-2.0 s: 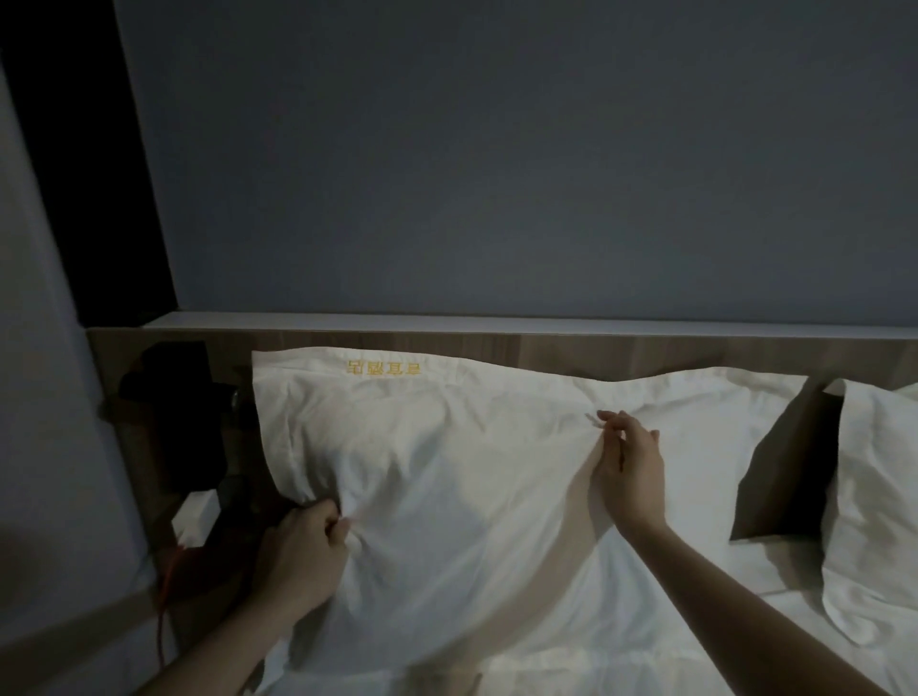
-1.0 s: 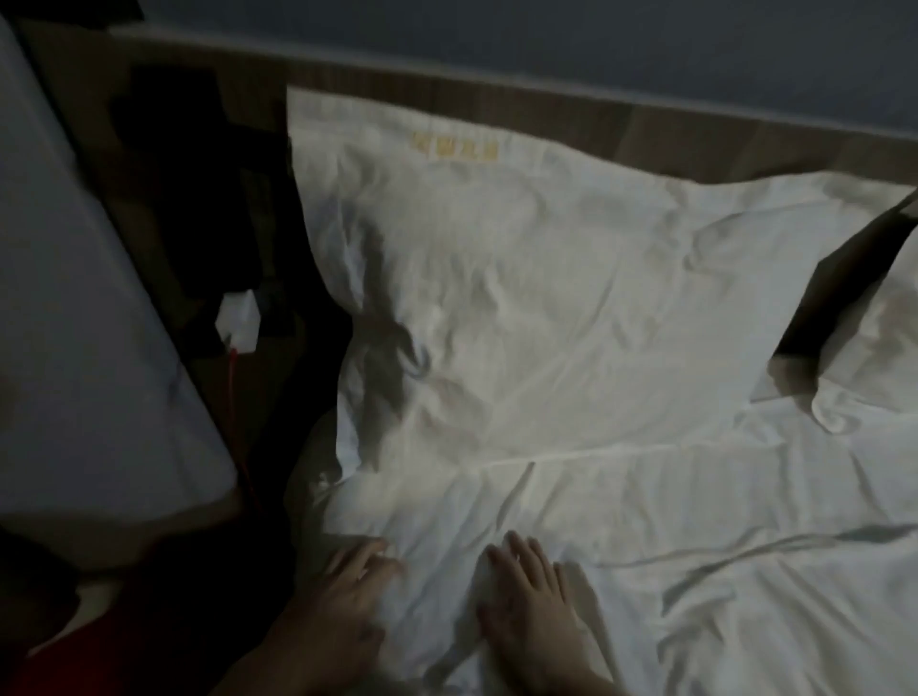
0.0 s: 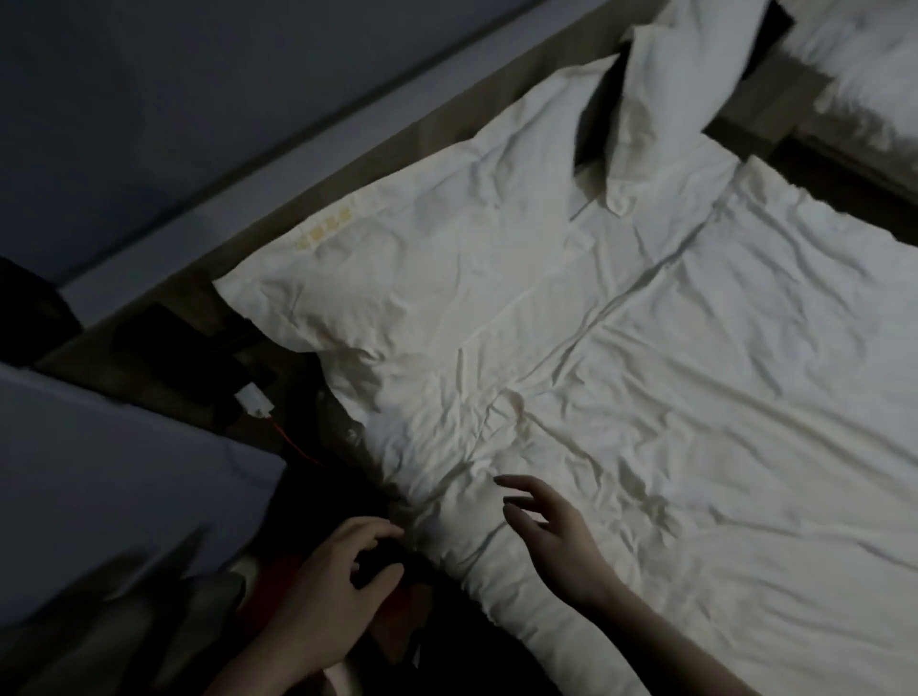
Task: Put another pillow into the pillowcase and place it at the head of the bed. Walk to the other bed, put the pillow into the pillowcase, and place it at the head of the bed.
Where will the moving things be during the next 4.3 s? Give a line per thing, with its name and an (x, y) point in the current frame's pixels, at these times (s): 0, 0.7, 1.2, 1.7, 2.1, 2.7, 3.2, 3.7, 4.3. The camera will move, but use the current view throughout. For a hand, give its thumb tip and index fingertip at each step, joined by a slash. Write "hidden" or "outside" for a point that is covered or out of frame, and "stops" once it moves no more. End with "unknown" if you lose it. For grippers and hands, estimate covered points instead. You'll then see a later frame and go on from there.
left hand: (399, 563)/(408, 541) outside outside outside outside unknown
right hand: (509, 507)/(492, 483) outside outside outside unknown

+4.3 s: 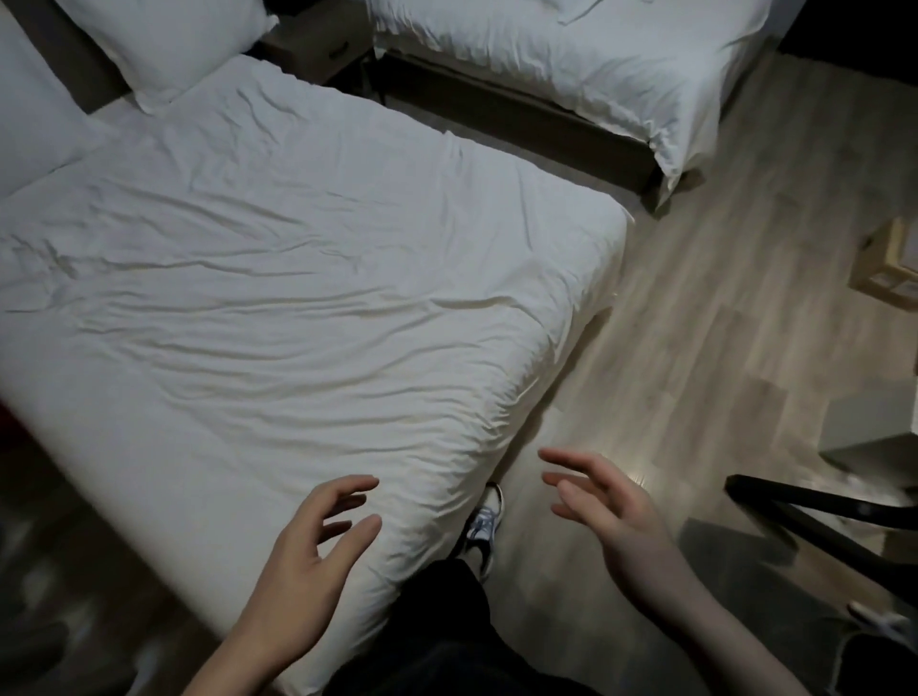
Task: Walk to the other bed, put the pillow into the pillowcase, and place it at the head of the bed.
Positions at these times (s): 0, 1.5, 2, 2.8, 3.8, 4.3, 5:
left hand: (380, 506)/(385, 475) (712, 34)/(711, 25) outside outside outside outside outside
right hand: (562, 480)/(548, 452) outside/(817, 13) outside outside outside outside outside

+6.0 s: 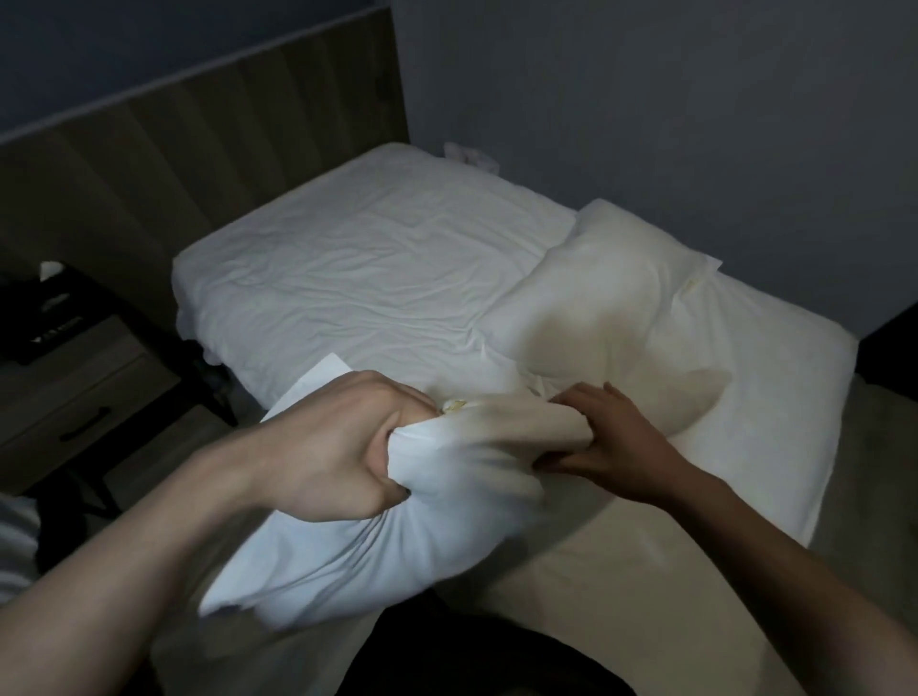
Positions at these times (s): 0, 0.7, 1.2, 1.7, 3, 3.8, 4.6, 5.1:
white pillow with gold lettering: (409, 502) (442, 513) (455, 517) (347, 479) (103, 311) (89, 277) (139, 303) (141, 272)
left hand: (397, 480)/(387, 460) (359, 486)/(366, 435) (317, 470)/(307, 473) (156, 442)/(149, 444) outside outside (12, 267)/(19, 274) (11, 229)/(15, 236)
right hand: (535, 464)/(551, 418) (477, 508)/(500, 514) (502, 493)/(537, 497) (390, 425)/(432, 418) (118, 228)/(136, 210) (97, 214)/(113, 204) (130, 233)/(139, 236) (153, 206)/(158, 211)

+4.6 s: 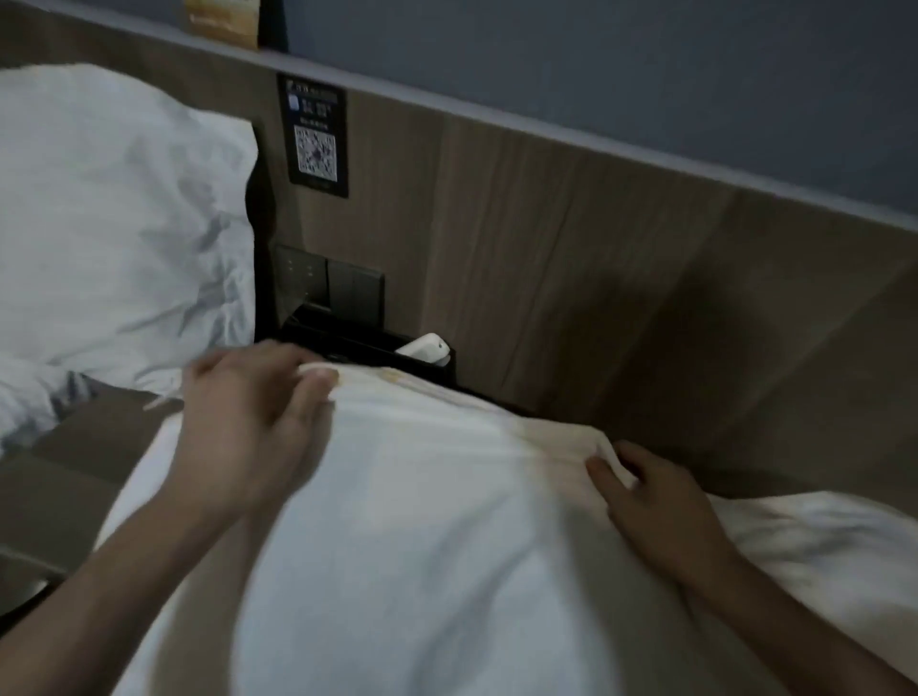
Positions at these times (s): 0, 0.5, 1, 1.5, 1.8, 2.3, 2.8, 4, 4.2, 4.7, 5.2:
white pillow with gold lettering: (445, 552) (498, 535) (634, 480) (694, 427) (710, 427) (737, 411) (754, 423) (746, 433) (740, 435) (741, 433) (786, 448)
left hand: (335, 376)/(328, 396) (399, 358)/(390, 368) (533, 181)/(523, 250) (681, 167)/(654, 214) (667, 230)/(629, 255) (707, 187)/(670, 205) (707, 209)/(690, 219) (649, 200)/(626, 193) (635, 206)/(627, 199) (634, 206)/(622, 195) (667, 345)/(656, 269)
right hand: (595, 463)/(601, 479) (720, 479)/(705, 482) outside outside outside outside outside outside outside outside outside

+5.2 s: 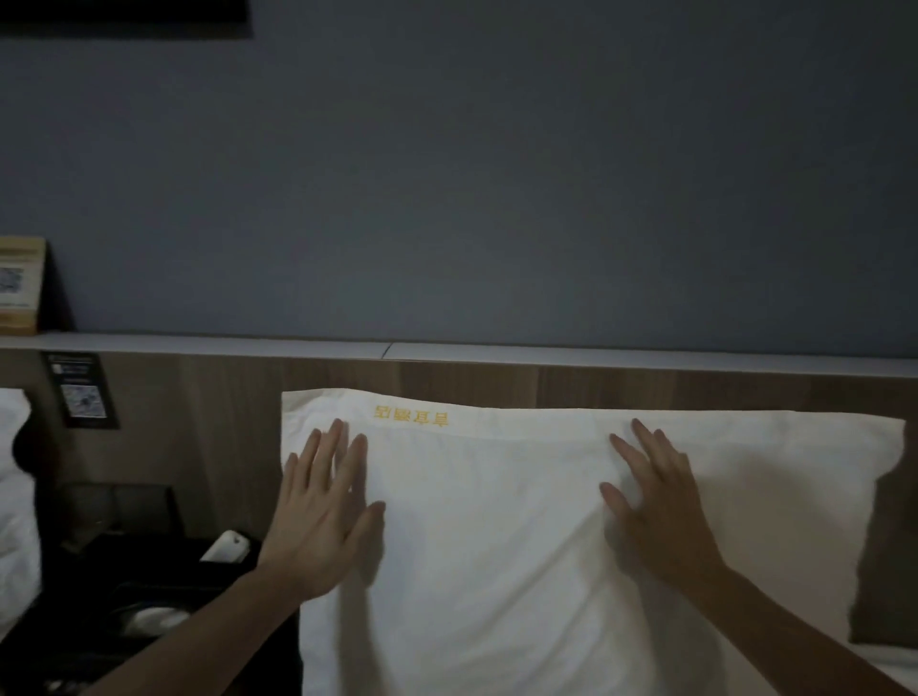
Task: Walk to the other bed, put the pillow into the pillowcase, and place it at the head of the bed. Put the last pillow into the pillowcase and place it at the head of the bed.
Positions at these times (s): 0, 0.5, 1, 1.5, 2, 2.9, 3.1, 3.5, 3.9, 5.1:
white pillow with gold lettering: (574, 552) (571, 560) (543, 555) (553, 550) (594, 564) stops
left hand: (374, 495)/(355, 433) (359, 512)/(303, 466) (373, 581)/(329, 528) (390, 661)/(372, 570) outside outside outside outside outside unknown
right hand: (606, 485)/(612, 442) (670, 518)/(698, 475) (797, 639)/(821, 649) (719, 677)/(779, 680) outside outside outside outside unknown

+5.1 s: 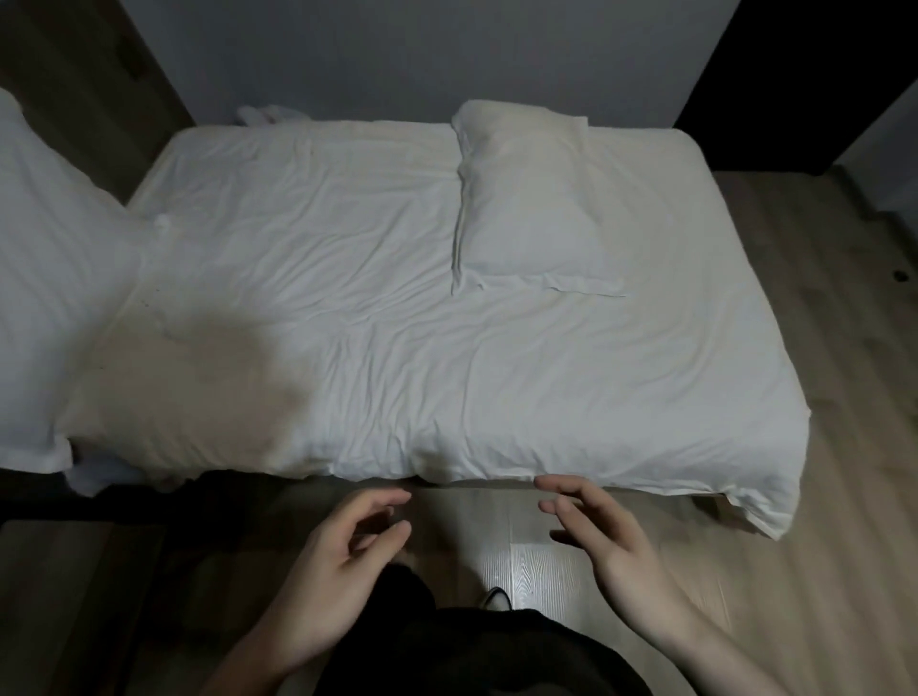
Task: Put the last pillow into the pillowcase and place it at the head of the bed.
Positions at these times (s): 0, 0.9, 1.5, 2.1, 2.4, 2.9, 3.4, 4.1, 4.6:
left hand: (404, 529)/(414, 503) (741, 465)/(748, 451) (876, 420)/(864, 403) (881, 306)/(868, 292) outside outside (887, 144)/(869, 142) (872, 77)/(853, 81) (803, 44)/(790, 48)
right hand: (558, 499)/(537, 485) outside/(894, 520) outside outside outside outside outside/(901, 106) (852, 8)/(827, 32) outside/(765, 9)

